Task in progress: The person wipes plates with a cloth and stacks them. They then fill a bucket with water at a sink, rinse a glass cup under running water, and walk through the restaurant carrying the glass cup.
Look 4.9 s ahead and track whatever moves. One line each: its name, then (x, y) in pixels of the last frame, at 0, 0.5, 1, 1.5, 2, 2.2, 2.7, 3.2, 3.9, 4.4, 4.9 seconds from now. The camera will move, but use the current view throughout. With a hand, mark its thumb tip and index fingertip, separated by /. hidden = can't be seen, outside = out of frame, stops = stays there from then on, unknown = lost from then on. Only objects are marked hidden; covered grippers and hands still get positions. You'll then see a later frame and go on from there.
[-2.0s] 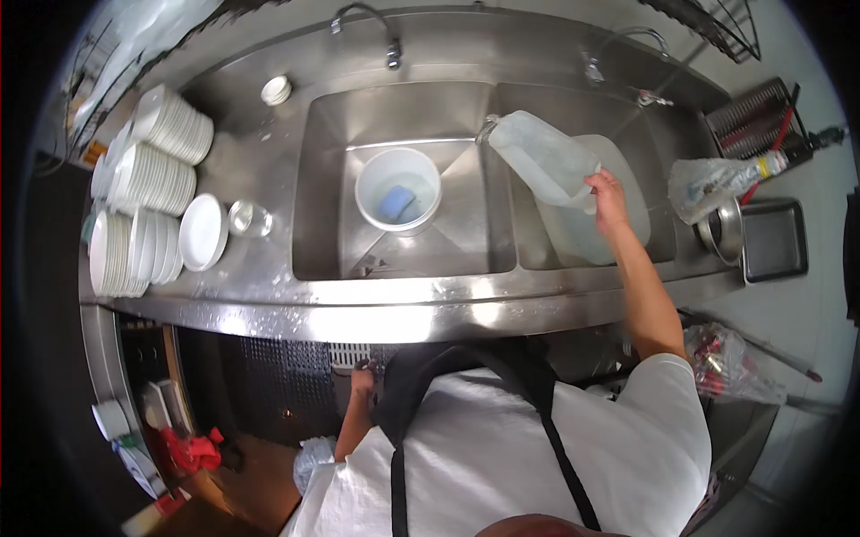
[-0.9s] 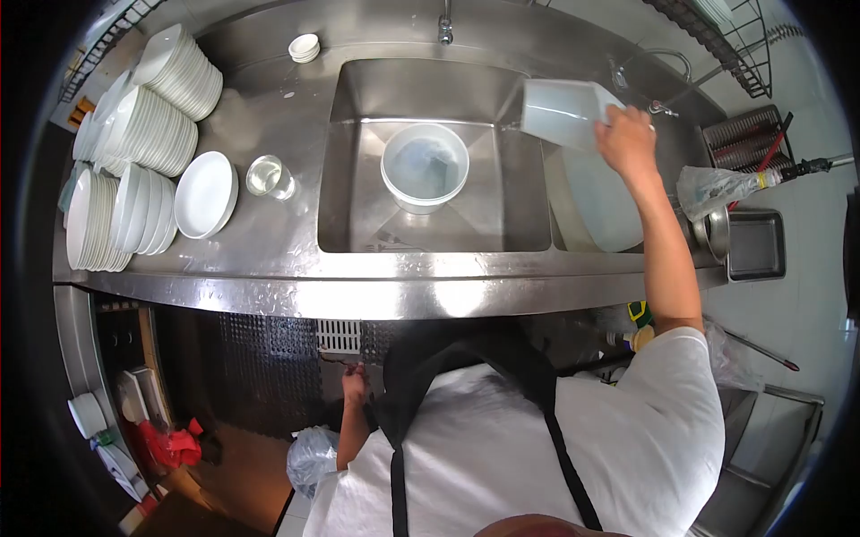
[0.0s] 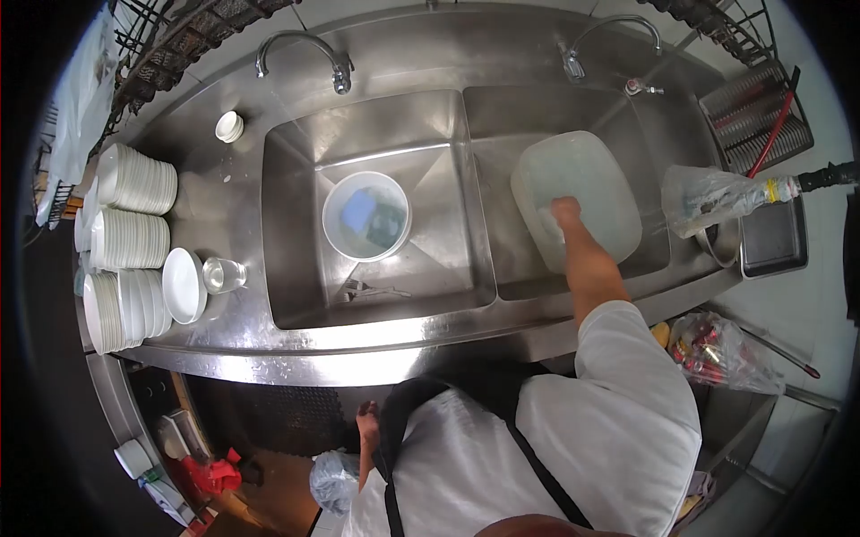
translucent plastic jug scoop: (556, 195) (559, 178) (470, 212) (413, 235) (452, 182) (504, 205) (563, 224) (549, 200) (555, 188) (445, 207) (360, 219)
white plastic bucket: (367, 216) (367, 216) (367, 216) (367, 216) (367, 216) (367, 216) (367, 219) (353, 239) (209, 185) (190, 178) (190, 178)
left hand: (373, 400)/(372, 399) (367, 381)/(365, 380) (362, 387)/(360, 388) (370, 405)/(369, 405) (333, 412)/(340, 415) (308, 318)/(310, 310) (363, 253)/(362, 244) (335, 274)/(346, 271) (200, 214)/(214, 207) (261, 204)/(276, 203) (373, 271)/(377, 255)
right hand: (552, 201)/(555, 208) (587, 206)/(587, 211) (515, 204)/(521, 212) (416, 215)/(446, 202) (499, 195)/(527, 207) (555, 221)/(559, 244) (602, 262)/(594, 259) (593, 228)/(582, 228) (591, 236)/(583, 234) (471, 266)/(495, 242) (468, 196)/(490, 170)

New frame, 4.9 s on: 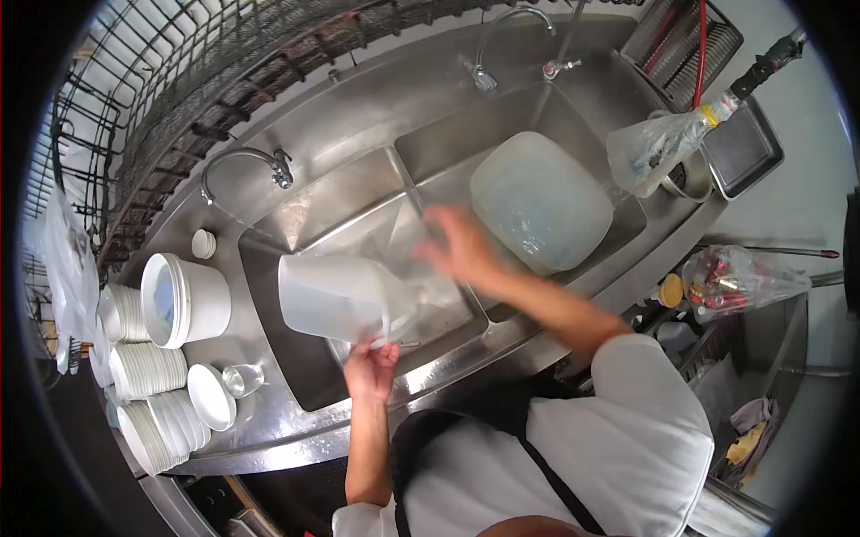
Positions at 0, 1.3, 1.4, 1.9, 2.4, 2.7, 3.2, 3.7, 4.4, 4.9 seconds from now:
translucent plastic jug scoop: (340, 297) (317, 373) (320, 369) (327, 367) (329, 363) (338, 334) (346, 327) (445, 240) (520, 219) (515, 214)
left hand: (367, 338)/(366, 322) (349, 397)/(346, 381) (349, 390)/(348, 376) (353, 386)/(354, 376) (353, 385)/(354, 377) (358, 372)/(356, 357) (358, 393)/(366, 383) (320, 473)/(318, 465) (374, 459)/(372, 460) (443, 468)/(444, 468)
right hand: (421, 248)/(432, 216) (532, 74)/(538, 69) (535, 71)/(538, 65) (530, 73)/(536, 72) (541, 60)/(547, 73) (507, 132)/(504, 141) (395, 396)/(397, 382) (461, 280)/(469, 279) (525, 232)/(537, 221) (493, 195)/(503, 176)

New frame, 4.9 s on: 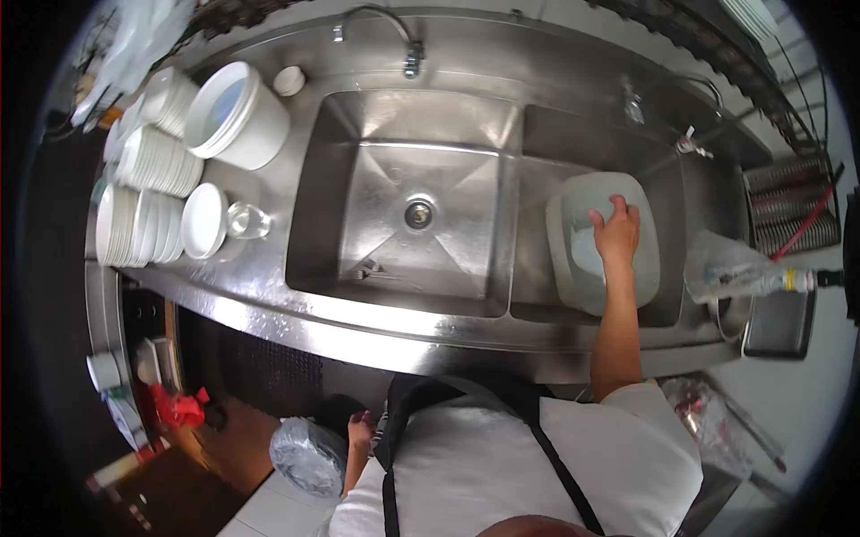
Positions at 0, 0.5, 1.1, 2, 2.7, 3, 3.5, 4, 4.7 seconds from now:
translucent plastic jug scoop: (591, 239) (581, 243) (569, 248) (569, 248) (569, 248) hidden hidden hidden hidden
clear drinking glass: (247, 220) (247, 220) (247, 220) (247, 219) (374, 216) (373, 174) (175, 377) (169, 401) (185, 481)
left hand: (370, 412)/(369, 413) (370, 435)/(367, 435) (369, 423)/(367, 424) (321, 417)/(323, 420) (314, 394)/(311, 400) (302, 385)/(301, 388) (194, 403)/(173, 376) (161, 403)/(167, 394) (188, 490)/(187, 483)
right hand: (587, 210)/(604, 200) (391, 65)/(399, 62) (295, 215)/(307, 171) (243, 239)/(247, 200) (401, 215)/(370, 189) (373, 199)/(364, 149) (182, 396)/(164, 357) (144, 382)/(146, 361) (142, 429)/(148, 424)

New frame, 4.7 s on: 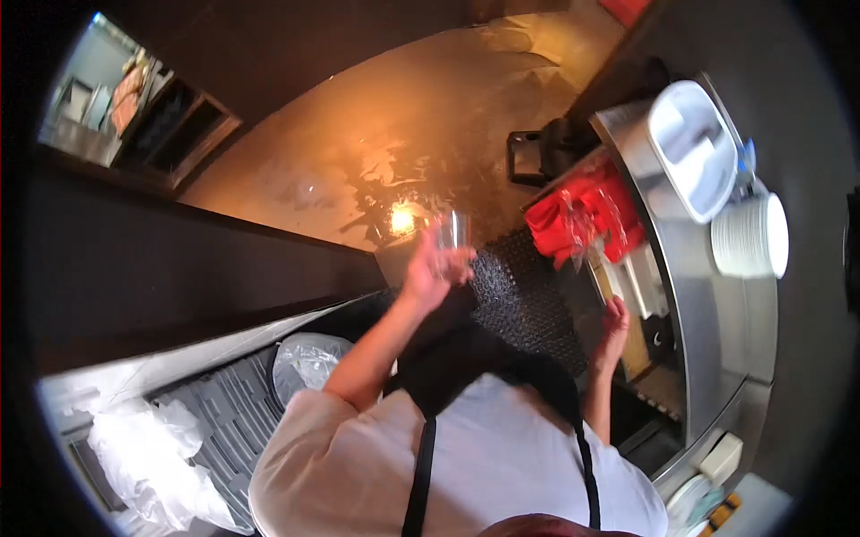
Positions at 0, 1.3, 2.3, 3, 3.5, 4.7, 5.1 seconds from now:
clear drinking glass: (451, 243) (171, 152) (101, 249) (82, 293) (74, 306) (74, 257) (72, 226)
left hand: (422, 234)/(446, 221) (182, 146)/(178, 159) (105, 247)/(106, 253) (83, 289)/(86, 296) (77, 304)/(78, 307) (76, 258)/(77, 256) (74, 228)/(75, 224)
right hand: (624, 325)/(616, 298) (223, 80)/(229, 85) (104, 204)/(108, 203) (129, 231)/(133, 227) (79, 283)/(80, 282) (94, 232)/(96, 230) (107, 227)/(110, 227)

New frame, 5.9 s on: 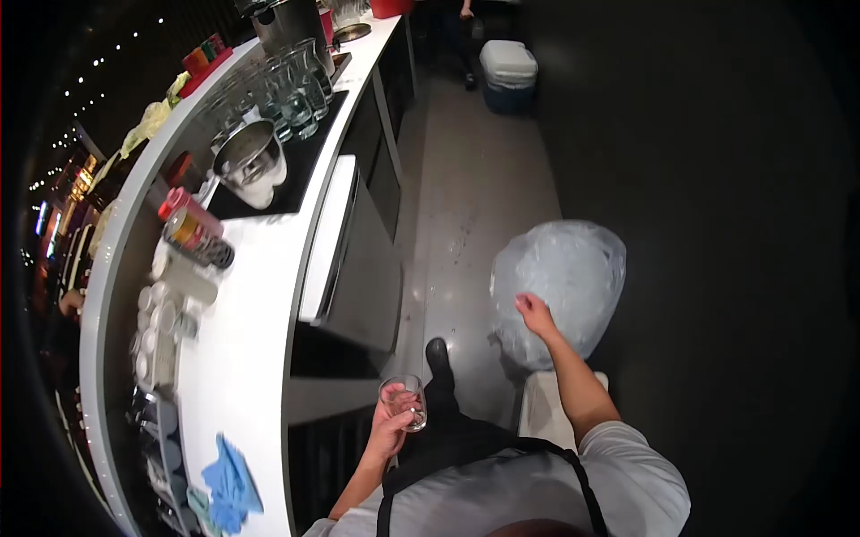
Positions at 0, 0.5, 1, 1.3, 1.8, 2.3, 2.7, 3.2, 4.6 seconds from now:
clear drinking glass: (404, 403) (435, 145) (493, 80) (507, 47) (504, 25) (468, 10) (460, 4) outside (372, 8)
left hand: (411, 414)/(400, 386) (441, 155)/(436, 142) (501, 84)/(495, 80) (513, 48)/(507, 47) (513, 25)/(502, 26) (476, 10)/(467, 11) (464, 3)/(457, 5) outside (439, 23)/(442, 25)
right hand: (516, 308)/(519, 306) (547, 351)/(549, 362) (524, 120)/(527, 125) (533, 113)/(537, 117) (547, 93)/(550, 97) (518, 51)/(518, 53) (476, 16)/(476, 16) outside (372, 6)/(369, 10)

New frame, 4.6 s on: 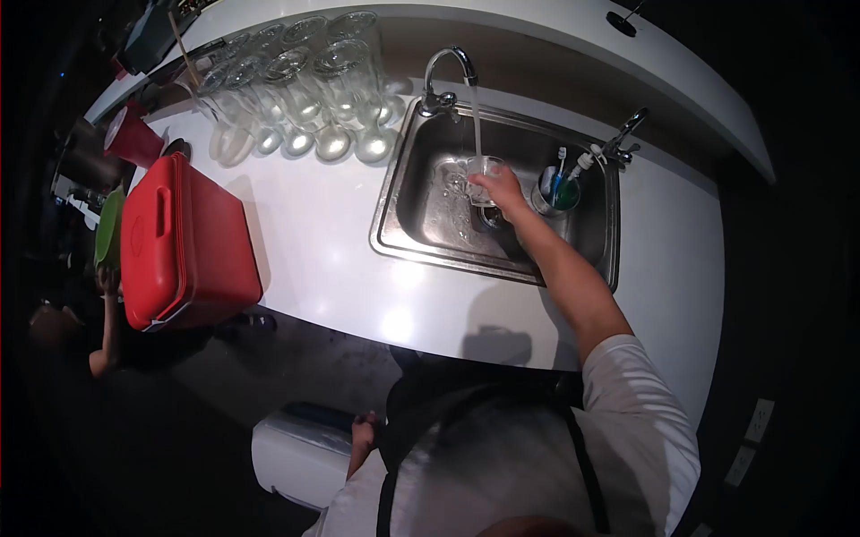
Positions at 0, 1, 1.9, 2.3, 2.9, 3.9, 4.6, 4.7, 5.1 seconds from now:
clear drinking glass: (484, 181) (480, 167) (491, 165) (497, 180) (501, 231) (462, 196) (495, 178) (494, 179) (532, 159)
left hand: (372, 409)/(373, 413) (415, 220)/(415, 220) (434, 81)/(444, 84) (403, 138)/(408, 135) (341, 388)/(333, 396) (365, 396)/(360, 398) (367, 390)/(365, 394) stops
right hand: (470, 181)/(483, 174) (465, 181)/(496, 148) (476, 181)/(506, 148) (480, 205)/(509, 154) (498, 258)/(498, 199) (417, 281)/(532, 151) (499, 255)/(591, 126) (507, 255)/(592, 126) (574, 231)/(610, 101)

